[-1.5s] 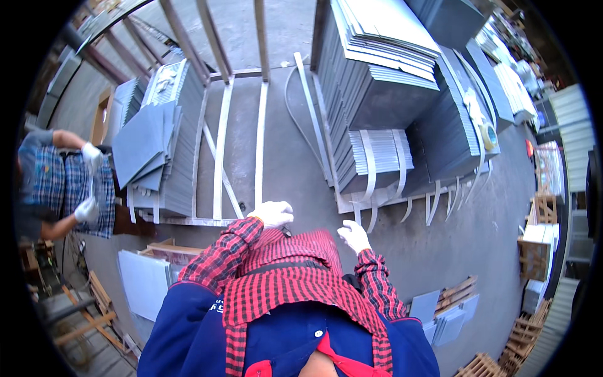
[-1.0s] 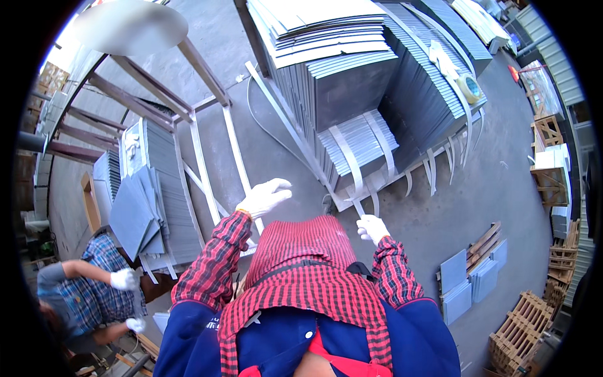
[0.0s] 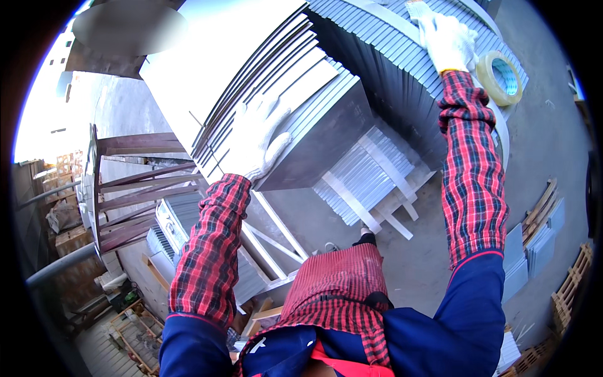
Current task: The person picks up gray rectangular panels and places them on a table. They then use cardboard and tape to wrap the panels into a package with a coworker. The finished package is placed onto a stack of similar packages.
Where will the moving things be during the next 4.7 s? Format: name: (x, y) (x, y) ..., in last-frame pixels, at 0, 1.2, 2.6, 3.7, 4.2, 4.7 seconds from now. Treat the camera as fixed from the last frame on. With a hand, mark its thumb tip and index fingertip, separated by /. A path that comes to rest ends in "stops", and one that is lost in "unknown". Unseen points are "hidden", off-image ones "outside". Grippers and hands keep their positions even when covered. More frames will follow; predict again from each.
gray square panel: (318, 141) (318, 141) (318, 141) (322, 142) (356, 162) (379, 175)
loose white work glove: (435, 24) (317, 127) (314, 182) (468, 30) stops
left hand: (287, 133)/(286, 106) (275, 133)/(277, 108) (278, 127)/(282, 104) (292, 132)/(286, 104) (281, 175)/(267, 160) (367, 216)/(365, 214)
right hand: (427, 19)/(439, 19) (303, 139)/(316, 131) (314, 176)/(315, 175) (355, 81)/(363, 75) (413, 106)/(397, 110) (417, 149)/(428, 148)

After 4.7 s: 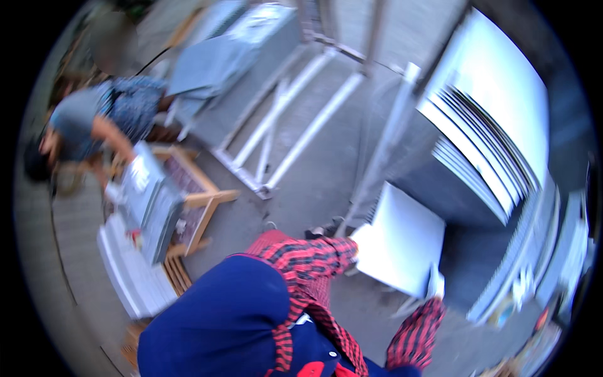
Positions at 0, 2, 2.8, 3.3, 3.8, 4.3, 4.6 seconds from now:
gray square panel: (402, 239) (142, 194) (148, 179) (128, 192) (154, 180) (138, 182) (118, 200)
bundle of gray panels: (139, 188) (139, 188) (139, 188) (147, 183) (152, 179) (133, 185) (113, 197)
left hand: (372, 244)/(371, 241) (137, 213)/(145, 217) (143, 201)/(146, 206) (124, 210)/(124, 209) (147, 204)/(150, 215) (144, 204)/(141, 213) (137, 212)/(134, 210)
right hand: (432, 264)/(430, 271) (139, 159)/(147, 160) (154, 138)/(161, 142) (136, 139)/(142, 135) (167, 153)/(182, 157) (140, 164)/(155, 164) (112, 204)/(113, 186)

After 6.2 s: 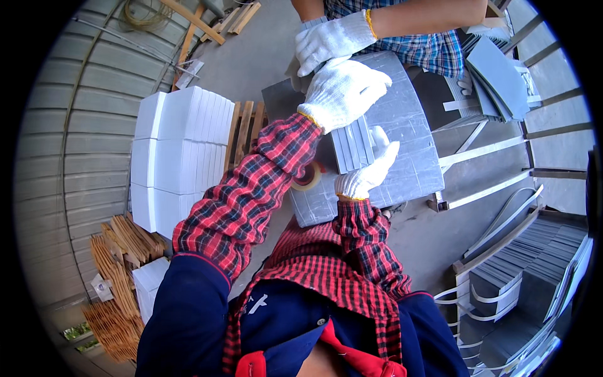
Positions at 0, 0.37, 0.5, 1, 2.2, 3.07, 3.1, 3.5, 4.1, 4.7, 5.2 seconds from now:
bundle of gray panels: (347, 134) (333, 131) (337, 131) (331, 124) (317, 98) stops
white cardboard box: (570, 283) (570, 283) (570, 283) (570, 283) (570, 283) (579, 273) (578, 272) hidden hidden (569, 221) (483, 215)
left hand: (382, 88)/(383, 82) (369, 87)/(367, 82) (368, 88)/(365, 83) (353, 81)/(358, 78) (479, 177)/(475, 171) (562, 264)/(565, 258) (564, 266)/(567, 258) (565, 275)/(573, 259) unknown
right hand: (395, 144)/(376, 128) (383, 139)/(362, 130) (391, 143)/(372, 133) (357, 163)/(357, 163) (471, 262)/(466, 263) (557, 307)/(556, 310) (557, 306)/(556, 311) (559, 303)/(556, 307) unknown

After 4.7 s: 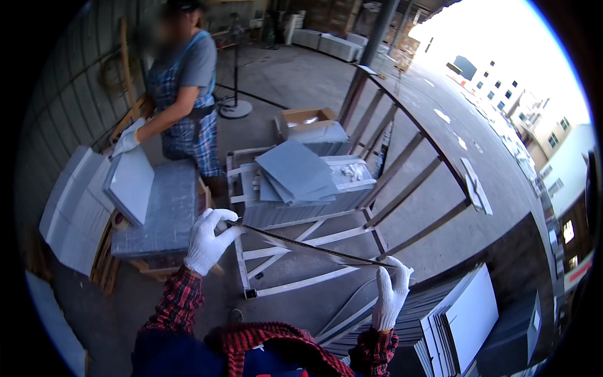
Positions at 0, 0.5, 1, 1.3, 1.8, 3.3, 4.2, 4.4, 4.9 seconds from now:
white cardboard box: (306, 247) (175, 224) (146, 204) (148, 206) (158, 204) (155, 224) (158, 213) (162, 220) (165, 199)
left hand: (237, 230)/(233, 219) (108, 226)/(102, 217) (91, 206)/(85, 204) (104, 206)/(104, 197) (115, 207)/(111, 187) (91, 224)/(99, 218) (118, 229)/(113, 199) (119, 226)/(117, 212) (110, 216)/(107, 209)
right hand: (383, 270)/(390, 260) (218, 205)/(221, 197) (176, 165)/(185, 166) (165, 165)/(165, 154) (163, 192)/(162, 170) (158, 185)/(165, 187) (153, 199)/(153, 175) (162, 210)/(163, 191) (170, 173)/(176, 163)

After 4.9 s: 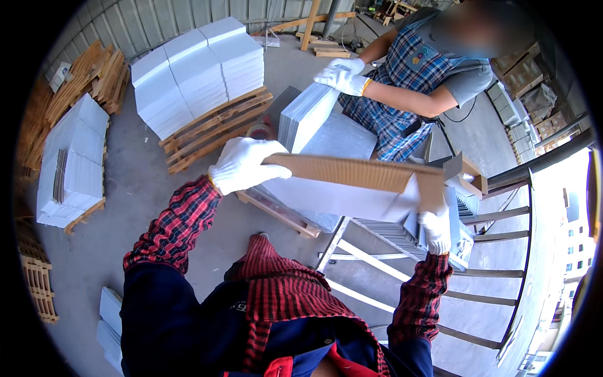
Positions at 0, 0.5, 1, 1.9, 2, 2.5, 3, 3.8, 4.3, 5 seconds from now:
white cardboard box: (349, 184) (343, 174) (324, 167) (343, 222) (345, 236) (382, 256) (389, 262) (359, 213) (368, 220) (374, 124)
left hand: (286, 174)/(280, 155) (295, 180)/(294, 169) (290, 194)/(291, 173) (329, 255)/(334, 251) (333, 271)/(339, 269) (330, 265)/(337, 258) (307, 117)/(321, 128) (352, 91)/(359, 94) (357, 102)/(359, 111) (363, 83)/(365, 88)
right hand: (416, 209)/(415, 189) (377, 184)/(384, 170) (357, 150)/(363, 130) (383, 225)/(411, 237) (386, 260)/(393, 266) (348, 319)/(350, 312) (309, 299)/(329, 300) (264, 231)/(281, 240) (261, 225)/(279, 235) (288, 132)/(299, 144)

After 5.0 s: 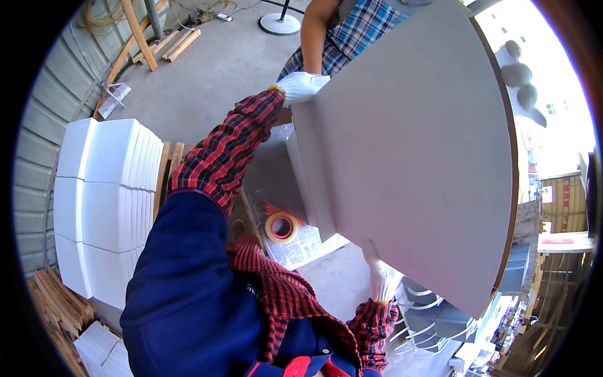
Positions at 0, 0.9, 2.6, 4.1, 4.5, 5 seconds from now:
white cardboard box: (415, 160) (393, 178) (337, 184) (344, 178) (339, 184) (329, 165)
left hand: (326, 84)/(320, 81) (410, 57)/(407, 56) (352, 121)/(357, 114) (325, 124)/(308, 101) (300, 124)/(302, 104) (384, 204)/(370, 196)
right hand: (367, 237)/(376, 231) (348, 231)/(359, 224) (368, 207)/(374, 195) (349, 221)/(363, 199) (338, 224)/(354, 199) (291, 244)/(303, 235)

